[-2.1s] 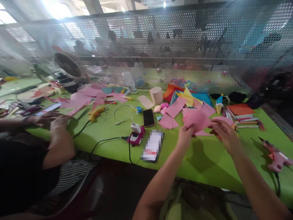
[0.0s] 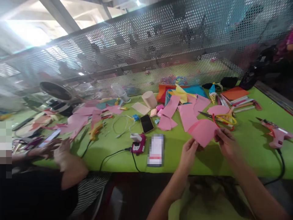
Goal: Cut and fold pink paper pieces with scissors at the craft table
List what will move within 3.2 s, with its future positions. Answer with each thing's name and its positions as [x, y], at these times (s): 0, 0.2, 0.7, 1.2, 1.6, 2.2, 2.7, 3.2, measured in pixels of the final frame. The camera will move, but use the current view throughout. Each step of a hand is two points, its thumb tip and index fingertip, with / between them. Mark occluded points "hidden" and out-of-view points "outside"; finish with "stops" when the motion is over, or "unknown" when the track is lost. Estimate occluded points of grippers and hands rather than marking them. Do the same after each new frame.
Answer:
folded pink paper: [203, 131] [202, 133] [204, 136] [204, 136] [206, 136] [210, 139] [208, 138] [202, 137]
left hand: [198, 140]/[201, 143] [201, 141]/[202, 144] [199, 140]/[198, 143] [196, 139]/[197, 140] [196, 139]/[193, 138] [197, 135]/[198, 129] [197, 135]/[198, 131] [194, 133]/[193, 128]
right hand: [216, 130]/[216, 133] [215, 130]/[214, 131] [216, 145]/[213, 128] [221, 142]/[218, 134] [221, 136]/[217, 129] [220, 132]/[211, 123] [218, 130]/[208, 122] [217, 130]/[213, 123]

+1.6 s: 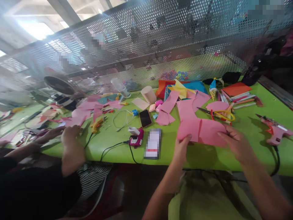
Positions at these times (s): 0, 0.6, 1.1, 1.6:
left hand: [191, 134]/[189, 133] [191, 130]/[194, 124] [193, 130]/[195, 126] [189, 128]/[190, 124]
right hand: [216, 132]/[213, 124] [215, 127]/[207, 118] [213, 126]/[204, 118] [212, 126]/[209, 119]

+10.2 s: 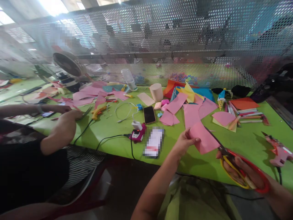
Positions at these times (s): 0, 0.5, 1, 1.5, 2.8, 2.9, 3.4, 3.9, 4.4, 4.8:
red and yellow scissors: hidden [232, 161] [233, 161] [233, 160] [234, 156] [234, 156] [231, 144] [228, 142] [225, 140] [225, 140]
folded pink paper: [204, 138] [204, 138] [205, 139] [205, 139] [207, 142] [204, 140] [200, 135] [196, 131] [196, 133] [198, 130]
left hand: [202, 140]/[197, 132] [202, 140]/[198, 132] [203, 141]/[199, 133] [203, 141]/[199, 133] [205, 145]/[201, 136] [203, 142]/[199, 133] [198, 136]/[193, 129] [195, 133]/[190, 129] [193, 131]/[190, 127] [190, 129]/[189, 130]

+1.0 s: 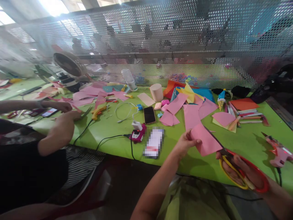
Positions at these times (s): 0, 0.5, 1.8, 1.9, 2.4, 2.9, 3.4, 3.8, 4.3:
red and yellow scissors: [233, 161] [233, 161] [234, 157] [234, 157] [231, 144] [228, 143] [225, 140] stops
folded pink paper: [206, 139] [205, 140] [207, 142] [204, 141] [200, 136] [196, 132] [196, 133] [198, 131] [195, 136]
left hand: [203, 142]/[199, 133] [203, 142]/[199, 133] [205, 145]/[201, 137] [203, 142]/[199, 133] [198, 137]/[193, 130] [195, 133]/[190, 129] [194, 131]/[190, 127] [190, 129]/[190, 131] [194, 134]/[189, 129]

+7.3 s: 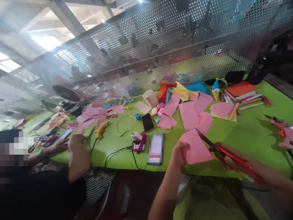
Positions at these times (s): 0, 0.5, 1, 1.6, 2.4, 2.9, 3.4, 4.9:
red and yellow scissors: hidden hidden [223, 149] [221, 136] [235, 142] [226, 157] [231, 158] hidden
folded pink paper: [196, 147] [204, 150] [203, 147] [193, 132] [191, 125] [189, 124] [190, 125] [193, 127]
left hand: [187, 145]/[188, 136] [195, 148]/[194, 139] [196, 146]/[194, 139] [186, 130]/[185, 129] [189, 129]/[187, 130] [186, 127]/[185, 129] [188, 130]/[187, 129] [192, 132]/[189, 131]

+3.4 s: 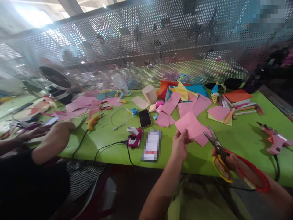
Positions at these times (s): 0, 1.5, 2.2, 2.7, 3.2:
folded pink paper: [189, 125] [192, 127] [196, 130] stops
left hand: [187, 129]/[185, 128] [190, 131]/[187, 131] [194, 134]/[192, 133] [196, 136]/[193, 134] [196, 136]/[193, 134]

